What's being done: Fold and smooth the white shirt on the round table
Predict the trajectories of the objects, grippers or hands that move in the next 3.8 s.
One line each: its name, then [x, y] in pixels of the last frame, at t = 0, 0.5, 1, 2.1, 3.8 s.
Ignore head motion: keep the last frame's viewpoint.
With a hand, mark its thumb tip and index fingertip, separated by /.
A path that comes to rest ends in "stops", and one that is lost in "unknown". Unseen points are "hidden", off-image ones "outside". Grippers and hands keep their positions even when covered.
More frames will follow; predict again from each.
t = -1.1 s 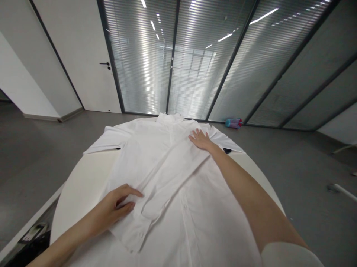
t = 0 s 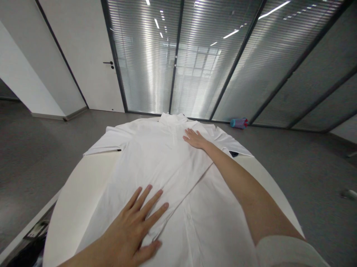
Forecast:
left hand: [155, 236]/[170, 207] [155, 238]/[171, 206] [155, 235]/[170, 207] [152, 235]/[172, 216] [153, 234]/[173, 213]
right hand: [183, 137]/[185, 131] [185, 129]/[190, 124] [190, 149]/[191, 136] [180, 153]/[178, 141] unknown

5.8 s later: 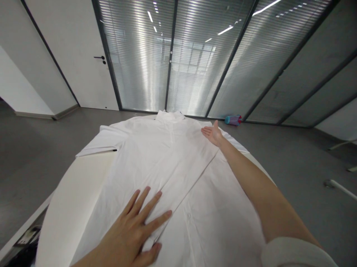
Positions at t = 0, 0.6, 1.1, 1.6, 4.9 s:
left hand: [153, 235]/[173, 213] [99, 178]/[106, 163] [84, 163]/[81, 160] [69, 145]/[66, 146] [154, 131]/[151, 125]
right hand: [218, 121]/[201, 126] [196, 137]/[194, 137] [192, 145]/[189, 145] [192, 145]/[189, 145] [244, 192]/[239, 186]

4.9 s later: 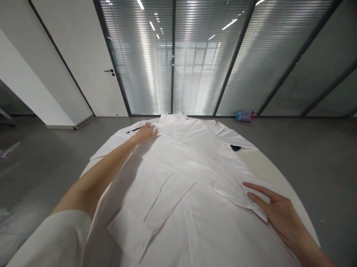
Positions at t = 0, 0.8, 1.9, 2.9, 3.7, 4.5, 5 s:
left hand: [157, 133]/[154, 127] [170, 152]/[172, 140] [186, 157]/[192, 152] [152, 134]/[152, 132] [159, 134]/[154, 128] [197, 154]/[198, 143] [157, 135]/[155, 129]
right hand: [247, 191]/[244, 185] [247, 193]/[244, 187] [258, 189]/[255, 182] [201, 168]/[196, 159] [193, 175]/[193, 159] [225, 191]/[227, 169] [225, 193]/[223, 170]

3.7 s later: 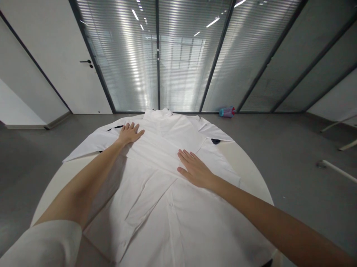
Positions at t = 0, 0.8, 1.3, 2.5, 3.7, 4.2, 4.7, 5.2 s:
left hand: [143, 131]/[138, 125] [180, 149]/[182, 138] [140, 132]/[139, 126] [140, 135]/[135, 128] [129, 144]/[127, 135] [145, 136]/[143, 128] [149, 115]/[147, 114] [152, 118]/[151, 117]
right hand: [176, 169]/[177, 154] [205, 182]/[206, 161] [205, 183]/[203, 163] [205, 185]/[203, 164] [212, 190]/[211, 169] unknown

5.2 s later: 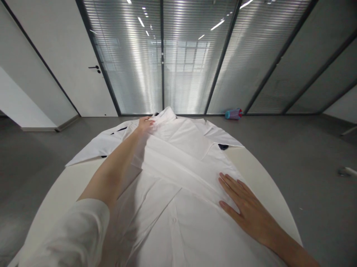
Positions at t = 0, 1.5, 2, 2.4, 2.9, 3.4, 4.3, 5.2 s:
white long-sleeved button-up shirt: [172, 185] [170, 185] [170, 184] [170, 185] [170, 184] [170, 186] [169, 188] [166, 194]
left hand: [155, 121]/[154, 120] [152, 128]/[150, 122] [150, 125]/[149, 119] [161, 135]/[161, 126] [159, 129]/[157, 128] [160, 134]/[158, 130] [266, 241]/[276, 240] [287, 251]/[280, 247]
right hand: [220, 203]/[218, 178] [177, 124]/[182, 117] [175, 126]/[177, 119] [157, 131]/[161, 125] [166, 129]/[172, 121] [164, 131]/[171, 125] [214, 130]/[217, 131] [226, 135]/[226, 134]

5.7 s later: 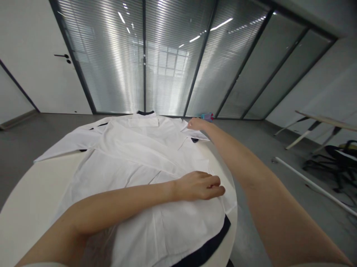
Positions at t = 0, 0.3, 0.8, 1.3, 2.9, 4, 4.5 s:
white long-sleeved button-up shirt: [148, 177] [145, 176] [138, 179] [135, 180] [134, 177] [138, 182] [135, 182]
left hand: [215, 188]/[217, 189] [212, 199]/[204, 200] [180, 211]/[172, 217] [161, 240]/[151, 240] [161, 254]/[149, 246] [173, 153]/[170, 143] [180, 206]/[180, 177]
right hand: [188, 128]/[188, 128] [184, 127]/[187, 130] [170, 127]/[172, 128] [151, 125]/[154, 124] [143, 123]/[148, 118] [184, 245]/[174, 200] [152, 140]/[149, 139]

